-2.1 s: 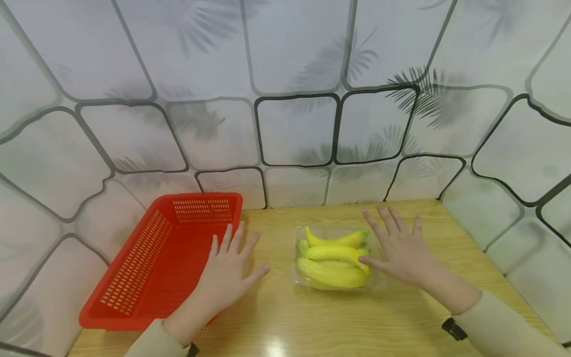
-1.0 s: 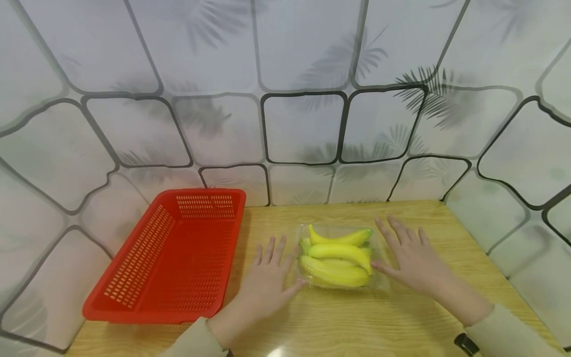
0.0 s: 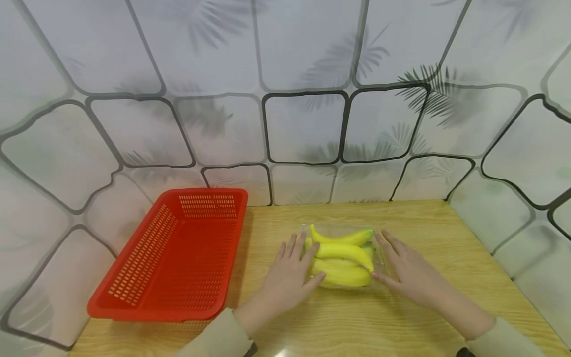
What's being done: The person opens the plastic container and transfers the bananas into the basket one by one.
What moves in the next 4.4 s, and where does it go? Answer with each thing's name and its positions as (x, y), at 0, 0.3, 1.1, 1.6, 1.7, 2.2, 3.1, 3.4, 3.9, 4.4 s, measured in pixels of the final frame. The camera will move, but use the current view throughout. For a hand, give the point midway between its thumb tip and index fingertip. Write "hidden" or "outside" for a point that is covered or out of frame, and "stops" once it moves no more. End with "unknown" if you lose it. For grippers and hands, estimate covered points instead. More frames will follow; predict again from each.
clear plastic clamshell container: (342, 258) (342, 258) (338, 258) (332, 257) (330, 258) (323, 256) (318, 258) stops
left hand: (321, 256) (320, 257) (314, 258) (308, 259) (306, 259) (299, 259) (292, 261) unknown
right hand: (372, 251) (371, 253) (365, 254) (359, 252) (358, 252) (351, 251) (345, 255) stops

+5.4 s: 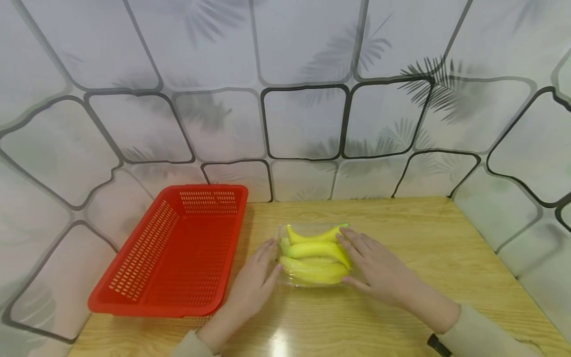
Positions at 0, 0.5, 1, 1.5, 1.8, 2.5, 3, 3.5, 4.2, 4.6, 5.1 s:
left hand: (279, 252) (270, 254) (268, 261) (269, 269) (270, 271) (273, 273) (277, 276) (277, 280) stops
right hand: (339, 256) (325, 259) (313, 265) (302, 270) (296, 271) (281, 274) (274, 274) stops

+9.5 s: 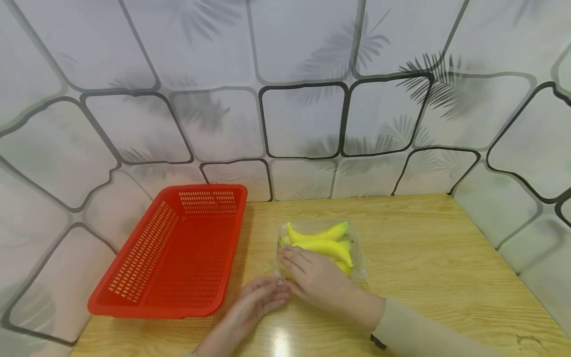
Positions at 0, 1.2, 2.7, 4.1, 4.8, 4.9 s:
left hand: (281, 283) (313, 295) (346, 292) (357, 287) stops
right hand: (281, 271) (306, 266) (357, 255) (363, 266) stops

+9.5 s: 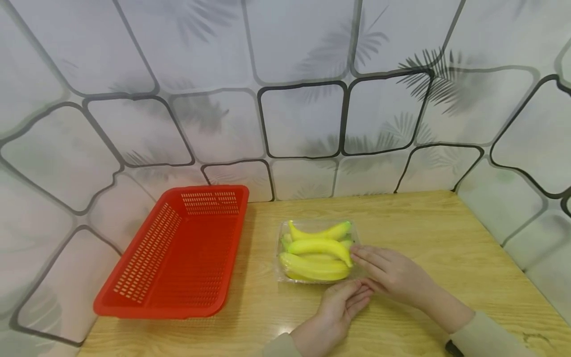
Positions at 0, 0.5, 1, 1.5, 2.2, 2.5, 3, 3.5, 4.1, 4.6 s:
right hand: (355, 266) (355, 267) (354, 266) (353, 268) (354, 264) (355, 262) (355, 260) (357, 252) (355, 234) (356, 217)

